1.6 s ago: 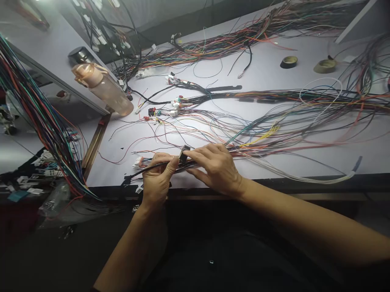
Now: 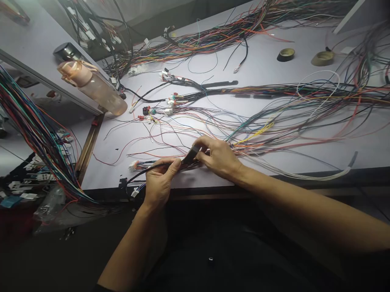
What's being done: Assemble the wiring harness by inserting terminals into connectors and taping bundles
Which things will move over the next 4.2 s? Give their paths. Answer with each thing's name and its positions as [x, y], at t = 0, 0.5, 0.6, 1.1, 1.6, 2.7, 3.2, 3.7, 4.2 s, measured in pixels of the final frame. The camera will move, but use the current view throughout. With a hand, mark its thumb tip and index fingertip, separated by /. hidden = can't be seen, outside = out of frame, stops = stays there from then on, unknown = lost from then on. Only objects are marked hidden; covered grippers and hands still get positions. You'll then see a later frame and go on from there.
black tape roll: [191, 155] [187, 144] [188, 143] [187, 149] [184, 165] [195, 150] [190, 149] [192, 147] [190, 145]
left hand: [180, 162]/[177, 162] [182, 156]/[181, 156] [183, 155]/[184, 154] [189, 158]/[191, 157] [184, 149]/[182, 157] [183, 154]/[182, 157] [181, 156]/[180, 156] [182, 157]/[182, 158] [181, 156]/[181, 155]
right hand: [197, 153]/[195, 150] [193, 162]/[192, 154] [192, 158]/[193, 154] [196, 153]/[197, 157] [190, 159]/[186, 154] [199, 147]/[195, 144] [193, 140]/[186, 143] [194, 151]/[184, 137] [202, 147]/[201, 148]

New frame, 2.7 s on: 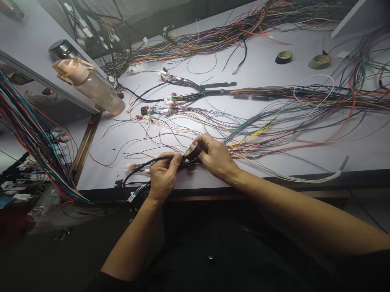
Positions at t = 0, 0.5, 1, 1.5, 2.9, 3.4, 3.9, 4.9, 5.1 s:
black tape roll: [193, 150] [188, 150] [190, 147] [188, 145] [195, 156] [195, 149] [191, 149] [188, 141] [188, 148]
multicolored wiring harness with loose wires: [206, 157] [205, 157] [206, 155] [206, 154] [206, 159] [207, 155] [208, 151] [208, 150] [209, 148]
left hand: [180, 155]/[180, 158] [179, 157]/[178, 157] [180, 158]/[179, 159] [179, 156]/[179, 155] [174, 149]/[176, 150] [184, 153]/[183, 155] [181, 153]/[181, 153] [184, 146]/[185, 145] [187, 143]/[186, 142]
right hand: [196, 148]/[193, 145] [190, 141]/[184, 144] [192, 152]/[182, 138] [200, 147]/[199, 149] [197, 152]/[196, 150] [196, 146]/[194, 145] [189, 143]/[185, 142] [198, 156]/[200, 152] [198, 152]/[199, 150]

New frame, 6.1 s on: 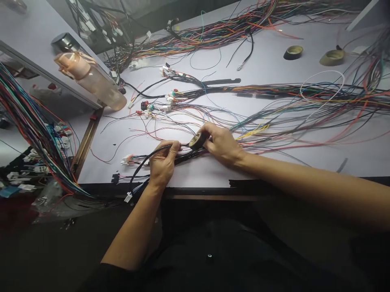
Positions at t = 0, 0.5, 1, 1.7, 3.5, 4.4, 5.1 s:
black tape roll: [198, 140] [196, 138] [198, 142] hidden hidden [256, 73] [256, 73]
multicolored wiring harness with loose wires: [207, 148] [207, 147] [209, 148] [204, 145] [205, 145] [207, 149] [202, 154]
left hand: [178, 143]/[178, 145] [178, 143]/[178, 145] [189, 149]/[187, 147] [185, 147]/[185, 146] [194, 149]/[195, 147] [188, 151]/[192, 134] [94, 146]/[114, 153]
right hand: [201, 139]/[197, 137] [205, 139]/[192, 128] [202, 150]/[193, 141] [192, 143]/[194, 144] unknown

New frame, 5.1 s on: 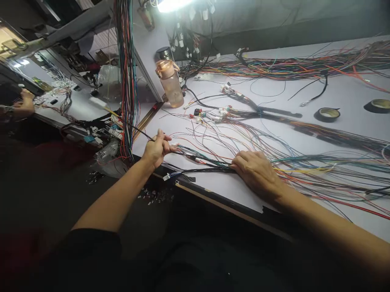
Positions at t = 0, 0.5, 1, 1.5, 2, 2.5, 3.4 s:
multicolored wiring harness with loose wires: [244, 168] [247, 169] [243, 169] [230, 169] [232, 170] [234, 173] [238, 172]
left hand: [160, 128]/[169, 138] [181, 154]/[175, 156] [207, 171]/[209, 162] [199, 170]/[209, 167] [179, 169]/[186, 166] [163, 173]/[165, 157] [182, 155]/[180, 152]
right hand: [232, 165]/[236, 167] [230, 171]/[230, 161] [231, 172]/[228, 165] [220, 174]/[215, 168] [217, 172]/[214, 169] [201, 169]/[193, 165] [201, 169]/[196, 165]

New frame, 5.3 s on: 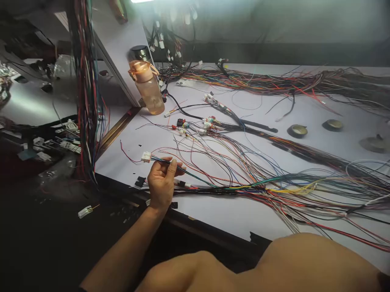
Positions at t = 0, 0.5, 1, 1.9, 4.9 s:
multicolored wiring harness with loose wires: [229, 191] [228, 189] [222, 190] [217, 182] [221, 186]

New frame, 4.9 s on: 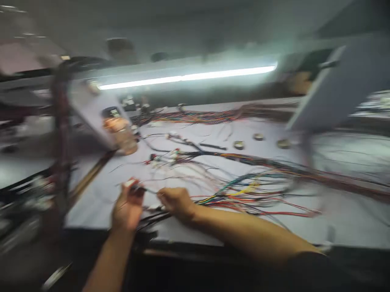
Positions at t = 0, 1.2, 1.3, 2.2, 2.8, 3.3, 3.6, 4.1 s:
right hand: [155, 200]/[155, 201] [160, 184]/[163, 192] [171, 181]/[172, 184] [183, 157]/[182, 159] [170, 144]/[172, 144] [167, 144]/[168, 147] stops

